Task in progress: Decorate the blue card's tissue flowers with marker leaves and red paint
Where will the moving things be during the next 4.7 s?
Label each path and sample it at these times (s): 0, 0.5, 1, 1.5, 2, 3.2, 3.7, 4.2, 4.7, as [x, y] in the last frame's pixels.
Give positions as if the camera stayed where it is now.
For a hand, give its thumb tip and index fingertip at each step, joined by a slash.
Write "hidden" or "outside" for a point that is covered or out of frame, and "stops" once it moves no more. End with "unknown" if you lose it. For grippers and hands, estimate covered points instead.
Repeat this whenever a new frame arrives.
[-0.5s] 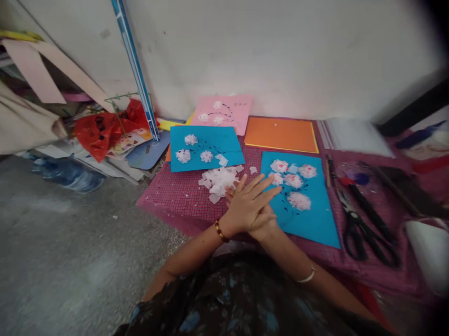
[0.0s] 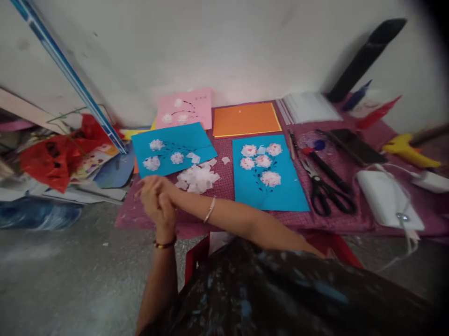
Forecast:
wooden stick: [290, 147] [290, 147] [290, 147] [290, 147] [296, 146] [306, 142] [287, 174] stops
black marker pen: [295, 145] [295, 145] [295, 145] [295, 145] [301, 146] [310, 145] [303, 154] [295, 163] [288, 172]
small white tissue scrap: [262, 150] [262, 150] [262, 150] [262, 150] [262, 150] [262, 150] [263, 153] [239, 138] [208, 162]
right hand: [172, 180]/[159, 187] [278, 188]/[270, 187] [328, 203]/[326, 188] [336, 203]/[331, 186] [306, 152]/[310, 149] [306, 154]/[310, 158] [297, 188]/[302, 192] [297, 190]/[301, 193] [298, 185]/[298, 190]

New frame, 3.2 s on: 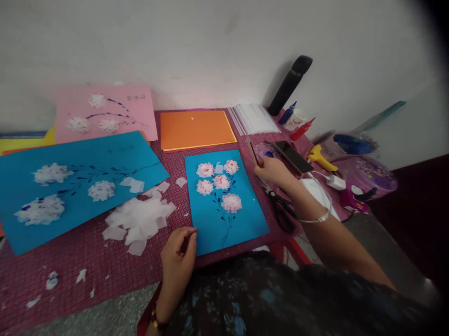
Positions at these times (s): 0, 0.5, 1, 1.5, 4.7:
wooden stick: [253, 155] [243, 189] [244, 189] [244, 189] [287, 144]
black marker pen: [256, 157] [252, 166] [248, 175] [243, 186] [184, 217]
small white tissue scrap: [219, 168] [217, 170] [189, 158] [148, 199] hidden
left hand: [194, 235]/[196, 234] [215, 167]/[219, 158] [189, 160]/[186, 161] [160, 204]/[159, 200] [199, 205]/[197, 212]
right hand: [256, 169]/[259, 171] [254, 208]/[258, 210] [254, 209]/[258, 211] [254, 204]/[254, 208] [290, 136]/[284, 142]

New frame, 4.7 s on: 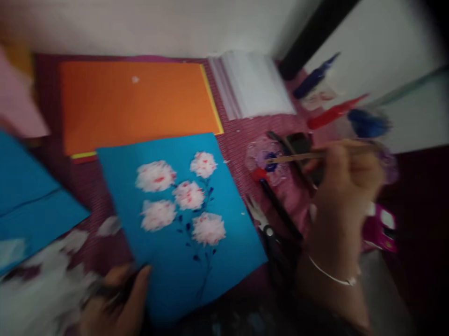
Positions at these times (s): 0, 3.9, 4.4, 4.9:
wooden stick: [312, 155] [176, 241] [342, 199] hidden
black marker pen: [121, 291] [152, 272] [140, 269] [101, 267]
left hand: [147, 268]/[148, 273] [149, 273]/[149, 282] [143, 274]/[141, 281] outside/[77, 289]
right hand: [330, 146]/[311, 157] [222, 217]/[209, 220] [396, 189]/[360, 172] [269, 319]/[261, 285]

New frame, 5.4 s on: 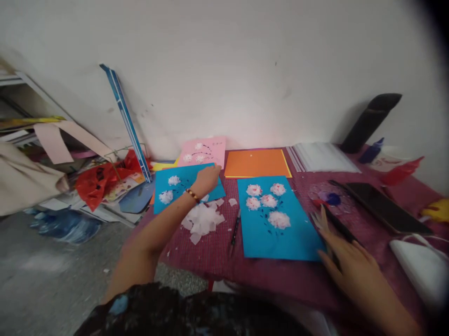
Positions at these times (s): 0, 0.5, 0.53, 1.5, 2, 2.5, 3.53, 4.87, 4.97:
wooden stick: [328, 233] [317, 242] stops
white tissue sheet: hidden [217, 147] [217, 147] [213, 145] [220, 131] [233, 144] [236, 153] [233, 165] [232, 166]
left hand: [215, 174]/[219, 169] [214, 159]/[215, 161] [212, 159]/[213, 161] [210, 164]/[213, 166] [214, 152]/[216, 142] [240, 133]/[243, 130] [231, 158]/[223, 146] [220, 156]/[221, 157] [223, 154]/[222, 157]
right hand: [321, 250]/[315, 231] [305, 214]/[294, 198] [296, 206]/[285, 192] [208, 137]/[208, 138] [226, 116]/[224, 116] [233, 129]/[234, 120] [242, 142]/[248, 145] unknown

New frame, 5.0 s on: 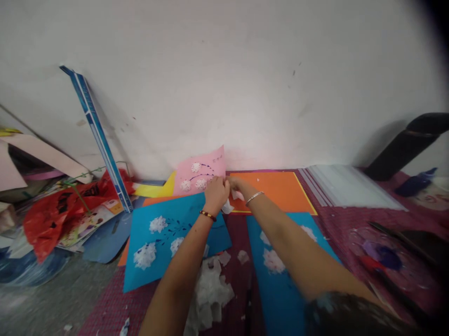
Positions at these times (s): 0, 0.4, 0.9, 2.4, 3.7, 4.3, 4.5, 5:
pink card with tissue flowers: [200, 173] [252, 189] stops
white tissue sheet: [236, 194] [256, 180] outside [434, 248] [370, 242] [369, 247] stops
left hand: [226, 181]/[223, 183] [239, 182]/[236, 180] [352, 323]/outside [379, 250]/[378, 259] [345, 227]/[343, 225] [344, 226]/[344, 225] stops
right hand: [216, 182]/[217, 181] [253, 179]/[248, 183] outside [437, 250]/[436, 259] [376, 244]/[371, 248] [375, 245]/[374, 252] [374, 245]/[376, 255] [371, 245]/[380, 256]

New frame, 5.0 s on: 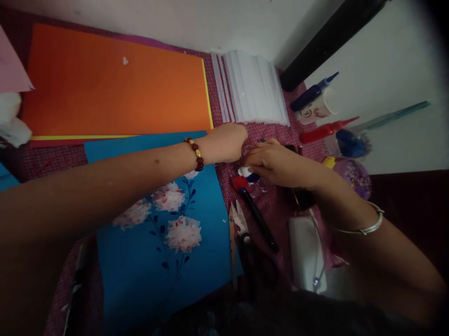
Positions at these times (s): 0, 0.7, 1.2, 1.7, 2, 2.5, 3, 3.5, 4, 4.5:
white tissue sheet: [245, 172] [249, 166] [253, 166] [284, 143] [278, 140] [271, 146] [253, 123] [267, 148] [276, 142] [289, 143]
left hand: [235, 151]/[238, 147] [237, 150]/[237, 146] [239, 150]/[237, 146] [243, 141]/[239, 144] [245, 140]/[249, 135] [249, 112]/[243, 117] [228, 107]/[227, 110] [256, 151]/[251, 152] [259, 143]/[268, 137] [278, 132]/[270, 139]
right hand: [248, 167]/[251, 176] [251, 161]/[257, 168] [250, 163]/[260, 169] [280, 130]/[274, 137] [278, 124]/[271, 124] [273, 125]/[258, 128] [259, 137]/[256, 147] [252, 156]/[255, 160] [262, 128]/[264, 146] [287, 108]/[285, 128]

